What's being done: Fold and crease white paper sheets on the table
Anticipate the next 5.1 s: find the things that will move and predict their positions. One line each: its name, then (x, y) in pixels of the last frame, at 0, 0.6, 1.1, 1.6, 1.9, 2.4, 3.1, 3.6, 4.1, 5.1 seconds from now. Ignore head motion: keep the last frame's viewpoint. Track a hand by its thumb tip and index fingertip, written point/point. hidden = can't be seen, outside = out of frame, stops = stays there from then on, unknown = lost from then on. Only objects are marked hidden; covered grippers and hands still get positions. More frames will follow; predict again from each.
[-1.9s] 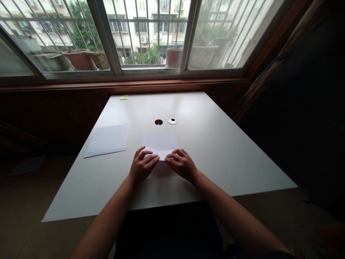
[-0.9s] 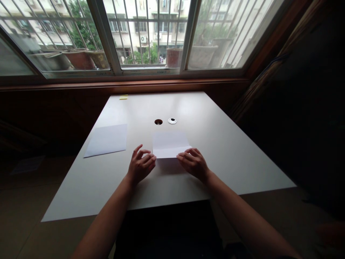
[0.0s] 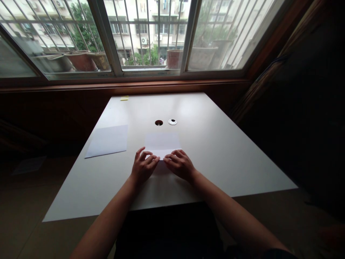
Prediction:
creased white paper sheet: (163, 146) (160, 146) (158, 146) (159, 146) (158, 146) (157, 146) (162, 146) (177, 144) (165, 147) (158, 147)
left hand: (157, 161)/(161, 159) (155, 161)/(161, 159) (152, 159)/(157, 157) (154, 160)/(159, 157) (155, 160)/(160, 158) (158, 161)/(162, 160) (157, 162)/(159, 162) (148, 157)/(151, 158) (159, 163)/(164, 161) (156, 163)/(160, 162)
right hand: (167, 162)/(164, 161) (167, 163)/(166, 162) (195, 156)/(193, 157) (177, 160)/(173, 156) (170, 160)/(167, 158) (167, 160)/(165, 159) (171, 161)/(169, 160) (190, 157)/(186, 156) (176, 161)/(173, 161) (176, 162)/(174, 161)

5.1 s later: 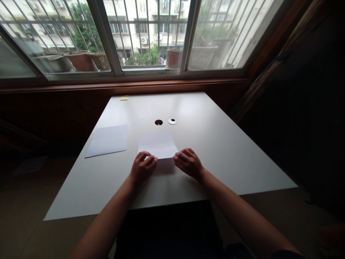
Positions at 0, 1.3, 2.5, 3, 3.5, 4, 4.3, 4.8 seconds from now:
creased white paper sheet: (157, 146) (158, 146) (161, 146) (160, 145) (157, 145) (160, 146) (157, 146) (168, 145)
right hand: (176, 161)/(173, 160) (167, 160)/(162, 158) (169, 160)/(165, 158) (165, 161)/(163, 160) (196, 153)/(194, 154) (167, 160)/(163, 159) (166, 159)/(163, 158) (178, 157)/(173, 155)

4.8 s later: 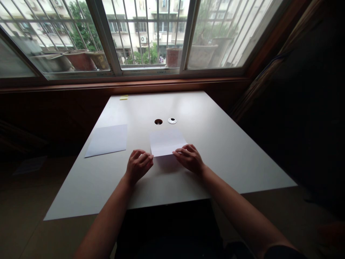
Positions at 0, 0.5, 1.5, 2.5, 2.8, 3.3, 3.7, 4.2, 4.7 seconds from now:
creased white paper sheet: (168, 144) (165, 145) (159, 145) (166, 144) (167, 145) (163, 136) (158, 148) (164, 152) (157, 145)
left hand: (150, 159)/(153, 158) (155, 161)/(158, 157) (153, 161)/(157, 159) (149, 159)/(153, 158) (147, 156)/(149, 150) (132, 147)/(133, 140) (142, 152)/(137, 140) (144, 154)/(142, 142) (137, 149)/(135, 141)
right hand: (178, 156)/(173, 154) (175, 158)/(170, 156) (179, 158)/(176, 157) (183, 156)/(178, 154) (185, 155)/(181, 153) (184, 142)/(184, 142) (179, 146)/(178, 147) (182, 144)/(168, 146) (180, 143)/(181, 137)

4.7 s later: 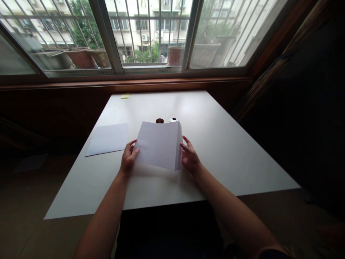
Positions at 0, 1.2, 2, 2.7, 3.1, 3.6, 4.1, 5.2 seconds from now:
left hand: (139, 149)/(137, 141) (150, 159)/(158, 153) (153, 160)/(154, 156) (152, 156)/(148, 144) (158, 160)/(163, 154) (156, 159)/(160, 157) stops
right hand: (182, 143)/(183, 137) (184, 153)/(179, 148) (182, 160)/(180, 158) (184, 150)/(186, 138) (183, 149)/(184, 140) (174, 159)/(171, 153) (166, 162)/(163, 161) (173, 161)/(169, 159)

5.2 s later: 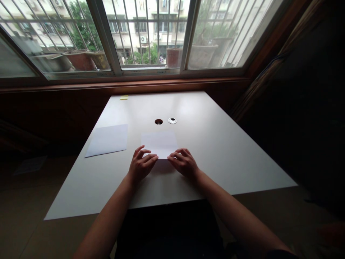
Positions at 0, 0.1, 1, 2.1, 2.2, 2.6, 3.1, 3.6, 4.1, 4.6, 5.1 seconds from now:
creased white paper sheet: (159, 147) (159, 147) (174, 142) (156, 146) (155, 145) (156, 146) (155, 147) (180, 141) (159, 157) (163, 176) (162, 173)
left hand: (155, 160)/(159, 158) (156, 160)/(160, 158) (148, 155)/(153, 154) (155, 160)/(158, 159) (154, 159)/(157, 158) (156, 161)/(159, 159) (157, 162)/(161, 160) (149, 157)/(152, 156) (140, 152)/(143, 150) (151, 159)/(155, 153) (149, 157)/(152, 148)
right hand: (172, 160)/(168, 159) (169, 160)/(165, 159) (186, 155)/(182, 152) (182, 157)/(179, 156) (191, 154)/(188, 152) (178, 159)/(174, 155) (166, 161)/(162, 160) (195, 153)/(190, 151) (182, 161)/(178, 160) (178, 160)/(172, 155) (165, 164)/(160, 152)

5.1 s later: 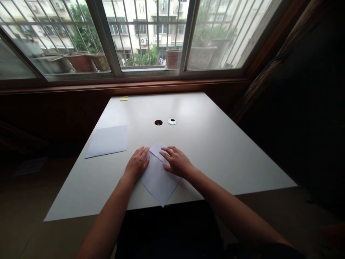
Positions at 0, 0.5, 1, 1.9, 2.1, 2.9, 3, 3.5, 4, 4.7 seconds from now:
creased white paper sheet: (161, 173) (162, 173) (162, 172) (155, 162) (153, 161) stops
left hand: (149, 157)/(151, 149) (149, 157)/(151, 154) (150, 157)/(153, 149) (156, 146)/(158, 141) (158, 145)/(160, 139) stops
right hand: (165, 165)/(159, 153) (159, 162)/(154, 151) (156, 156)/(155, 142) (169, 144)/(168, 133) (169, 142)/(170, 133) (172, 134)/(169, 130) (172, 134)/(169, 130) (173, 136)/(169, 132) stops

